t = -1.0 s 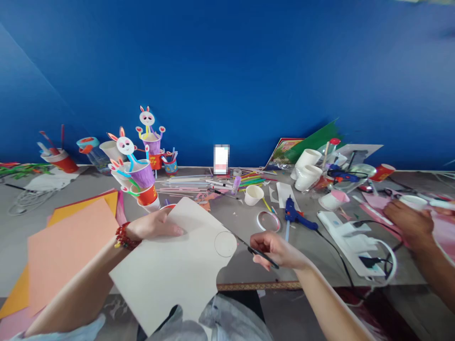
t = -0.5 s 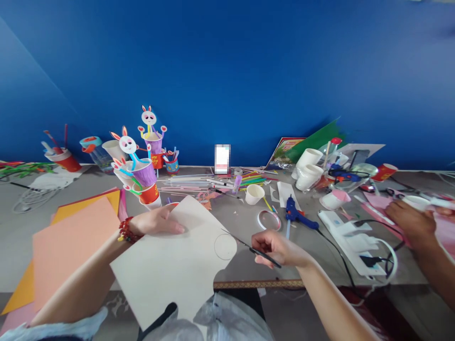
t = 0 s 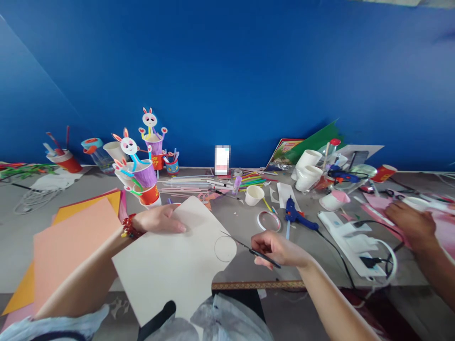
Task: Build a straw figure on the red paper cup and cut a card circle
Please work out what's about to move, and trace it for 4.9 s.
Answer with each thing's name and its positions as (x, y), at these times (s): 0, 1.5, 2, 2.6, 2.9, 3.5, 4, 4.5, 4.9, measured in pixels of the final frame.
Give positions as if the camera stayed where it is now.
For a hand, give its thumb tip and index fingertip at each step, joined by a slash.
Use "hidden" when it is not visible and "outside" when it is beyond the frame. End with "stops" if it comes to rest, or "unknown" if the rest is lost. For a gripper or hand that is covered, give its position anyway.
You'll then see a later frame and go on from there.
white card sheet: (176, 263) (181, 200) (185, 200) (188, 196) (188, 194) (191, 192) (195, 190) (199, 188) (203, 187)
black scissors: (255, 251) (240, 240) (240, 247) (240, 245) (240, 245) (240, 243) (241, 245) stops
left hand: (186, 231)/(197, 221) (212, 241)/(219, 246) (209, 228)/(212, 252) (209, 226)/(210, 248) (208, 226)/(209, 246) stops
right hand: (251, 262)/(264, 256) (235, 246)/(243, 250) (238, 255)/(242, 257) (237, 253)/(244, 256) (238, 254)/(244, 257) (237, 252)/(245, 255) (238, 254)/(248, 255) (239, 257)/(250, 257) (239, 257)/(251, 258)

